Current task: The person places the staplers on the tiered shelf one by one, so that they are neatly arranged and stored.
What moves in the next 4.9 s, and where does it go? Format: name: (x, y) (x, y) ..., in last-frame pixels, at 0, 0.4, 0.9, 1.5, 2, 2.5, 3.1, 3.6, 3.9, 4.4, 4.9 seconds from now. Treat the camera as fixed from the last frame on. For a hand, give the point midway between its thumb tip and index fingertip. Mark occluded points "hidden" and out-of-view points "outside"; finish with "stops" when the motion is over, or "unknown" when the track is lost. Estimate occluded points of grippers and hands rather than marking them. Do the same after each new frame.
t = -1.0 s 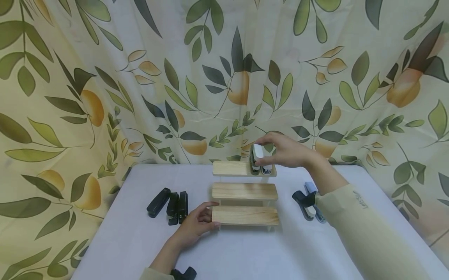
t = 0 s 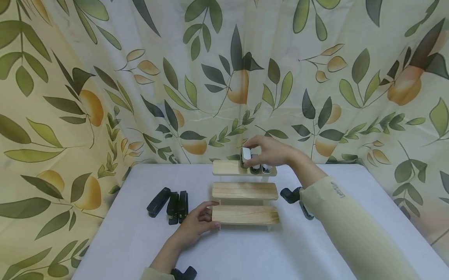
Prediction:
right hand: (252, 155) (249, 157) (249, 159) (249, 161) (248, 160) (251, 159) (263, 154) (281, 160) (288, 169) (296, 186) (303, 195)

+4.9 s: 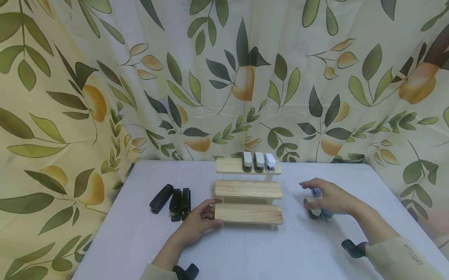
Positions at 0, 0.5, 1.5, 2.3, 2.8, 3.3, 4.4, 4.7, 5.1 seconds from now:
small white stapler: (312, 209) (311, 207) (312, 207) (310, 207) (308, 204) (305, 201) (300, 187) (298, 182) (292, 173)
right hand: (307, 195) (314, 202) (317, 207) (316, 207) (313, 203) (310, 201) (305, 186) (303, 180) (297, 171)

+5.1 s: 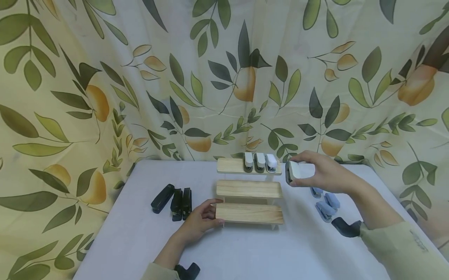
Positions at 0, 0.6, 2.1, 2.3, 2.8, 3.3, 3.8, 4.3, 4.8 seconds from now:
small white stapler: (293, 172) (279, 162) (248, 150) (245, 150) (238, 154) (237, 157) (236, 159) stops
right hand: (297, 171) (283, 162) (252, 153) (247, 154) (242, 154) (242, 157) (240, 159) stops

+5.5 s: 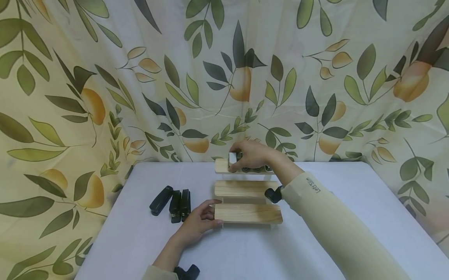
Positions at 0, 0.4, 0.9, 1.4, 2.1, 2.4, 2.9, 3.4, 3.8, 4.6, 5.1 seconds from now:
right hand: (237, 161) (237, 161) (244, 152) (261, 146) (281, 150) (287, 153) (295, 161) (302, 173) (309, 184) (323, 201) (328, 205)

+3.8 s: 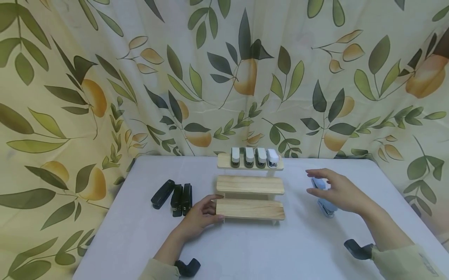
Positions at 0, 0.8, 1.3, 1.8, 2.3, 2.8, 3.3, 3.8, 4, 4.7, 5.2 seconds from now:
small light blue stapler: (326, 208) (326, 208) (326, 208) (326, 205) (326, 205) (324, 205) (324, 204) (321, 204) (319, 204) (310, 197) (304, 190)
right hand: (313, 181) (327, 198) (332, 203) (335, 203) (333, 203) (328, 204) (328, 204) (325, 204) (324, 204) (314, 195) (309, 189)

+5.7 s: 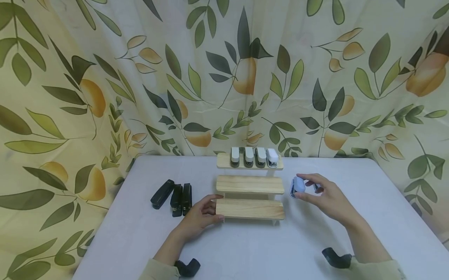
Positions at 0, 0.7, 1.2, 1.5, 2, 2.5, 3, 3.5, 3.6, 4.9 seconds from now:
small light blue stapler: (297, 187) (291, 184) (285, 182) (282, 183) (276, 183) stops
right hand: (303, 184) (297, 180) (290, 178) (288, 178) (283, 179) (280, 180) (279, 180) (280, 181) (280, 180) (299, 179)

